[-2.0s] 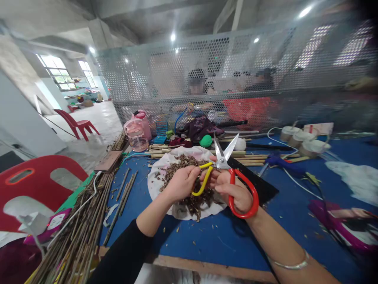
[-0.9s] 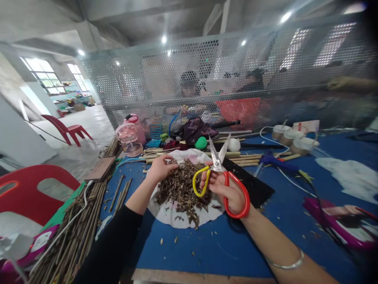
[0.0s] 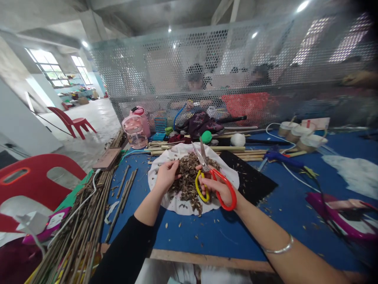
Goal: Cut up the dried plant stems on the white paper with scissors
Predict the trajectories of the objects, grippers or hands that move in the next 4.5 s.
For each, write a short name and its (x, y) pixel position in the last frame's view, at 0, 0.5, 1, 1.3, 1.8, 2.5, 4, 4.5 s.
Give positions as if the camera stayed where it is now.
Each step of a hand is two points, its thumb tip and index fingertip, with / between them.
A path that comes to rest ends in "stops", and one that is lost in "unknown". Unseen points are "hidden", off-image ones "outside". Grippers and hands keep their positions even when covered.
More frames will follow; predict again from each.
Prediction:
scissors with red and yellow handles: (209, 174) (209, 173) (201, 173) (204, 172) (209, 169) (209, 173) (197, 180) (196, 181)
left hand: (178, 162)/(181, 162) (181, 170)/(176, 158) (192, 172)/(187, 162) (192, 172)/(187, 163) (188, 171)/(191, 166) (184, 163)/(186, 165) (184, 168)/(189, 171) (185, 170)/(187, 174)
right hand: (202, 178)/(198, 169) (202, 179)/(198, 168) (191, 176)/(193, 163) (193, 174)/(195, 163) (198, 174)/(201, 161) (198, 176)/(200, 162) (188, 192)/(191, 169) (189, 191)/(191, 175)

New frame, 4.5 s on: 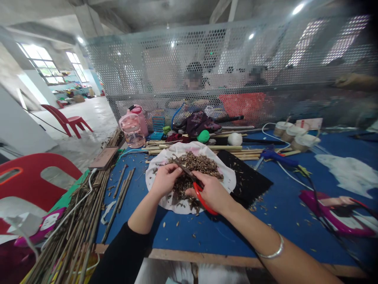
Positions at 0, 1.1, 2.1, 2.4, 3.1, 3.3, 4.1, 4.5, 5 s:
scissors with red and yellow handles: (194, 180) (214, 167) (195, 177) (195, 177) (193, 180) (193, 180) (213, 169) (221, 166) (214, 168)
left hand: (183, 169)/(185, 173) (184, 159)/(184, 159) (183, 165)/(186, 168) (184, 168)/(188, 171) (182, 169)/(186, 176) (181, 170)/(183, 178) (178, 160)/(176, 155) (196, 162)/(194, 161) (182, 164)/(187, 156)
right hand: (187, 190)/(189, 174) (206, 173)/(206, 159) (190, 186)/(192, 168) (187, 191)/(191, 168) (186, 193)/(189, 172) (186, 192)/(188, 175) (202, 174)/(205, 161) (209, 169)/(212, 156) (204, 171)/(207, 158)

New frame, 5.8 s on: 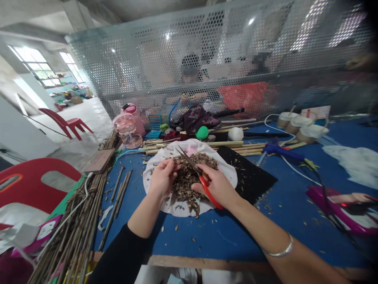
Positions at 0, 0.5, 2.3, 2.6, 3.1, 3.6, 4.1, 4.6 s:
left hand: (175, 160)/(174, 162) (178, 162)/(177, 162) (177, 165)/(181, 162) (180, 169)/(181, 163) (180, 166)/(180, 164) (179, 163)/(181, 163) (182, 168)/(188, 169) (181, 168)/(186, 174)
right hand: (192, 185)/(194, 167) (187, 193)/(189, 170) unknown

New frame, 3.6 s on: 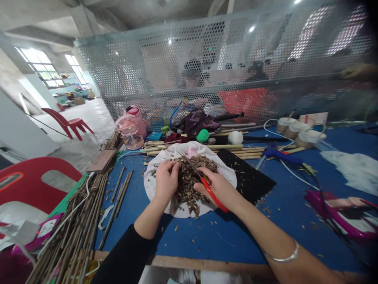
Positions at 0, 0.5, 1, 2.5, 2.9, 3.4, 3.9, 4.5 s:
left hand: (179, 164)/(181, 165) (183, 169)/(188, 170) (182, 169)/(186, 175) (183, 169)/(186, 173) (183, 168)/(185, 169) (183, 171)/(186, 174) (173, 167)/(174, 169) (168, 168)/(170, 165)
right hand: (194, 183)/(195, 172) (188, 194)/(192, 170) (186, 193)/(189, 173) (188, 188)/(189, 178) (189, 189)/(190, 174) (188, 192)/(190, 172) (191, 183)/(194, 169) (196, 179)/(197, 165)

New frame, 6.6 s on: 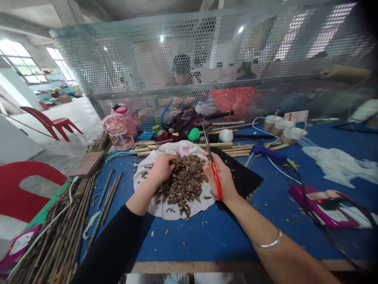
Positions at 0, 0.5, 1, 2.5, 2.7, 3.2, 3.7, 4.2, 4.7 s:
scissors with red and yellow handles: (211, 162) (211, 161) (220, 159) (214, 166) (211, 169) (200, 173) (195, 176) (194, 181) (192, 181)
left hand: (173, 165)/(179, 160) (164, 160)/(170, 153) (202, 171)/(201, 164) (172, 167)/(174, 165) (170, 170)/(170, 168) (176, 168)/(177, 165) (179, 169)/(170, 159) (181, 175)/(164, 154) (181, 170)/(182, 174)
right hand: (202, 166)/(203, 155) (204, 161)/(201, 154) (214, 159)/(210, 153) (205, 168)/(203, 157) (200, 171)/(200, 160) (192, 177)/(193, 164) (188, 189)/(189, 167) (188, 197)/(186, 175) (186, 191)/(185, 179)

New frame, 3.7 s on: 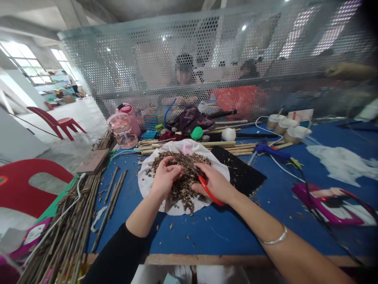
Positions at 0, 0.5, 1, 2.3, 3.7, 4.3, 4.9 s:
left hand: (182, 167)/(173, 157) (184, 172)/(168, 152) (184, 167)/(186, 171) (164, 164)/(165, 160) (174, 161)/(173, 158) (175, 164)/(175, 158) (178, 166)/(171, 158)
right hand: (192, 186)/(193, 165) (192, 194)/(189, 172) (189, 187)/(188, 176) (193, 178)/(195, 165) (193, 180)/(194, 167) (191, 187)/(190, 168) (191, 189)/(190, 169)

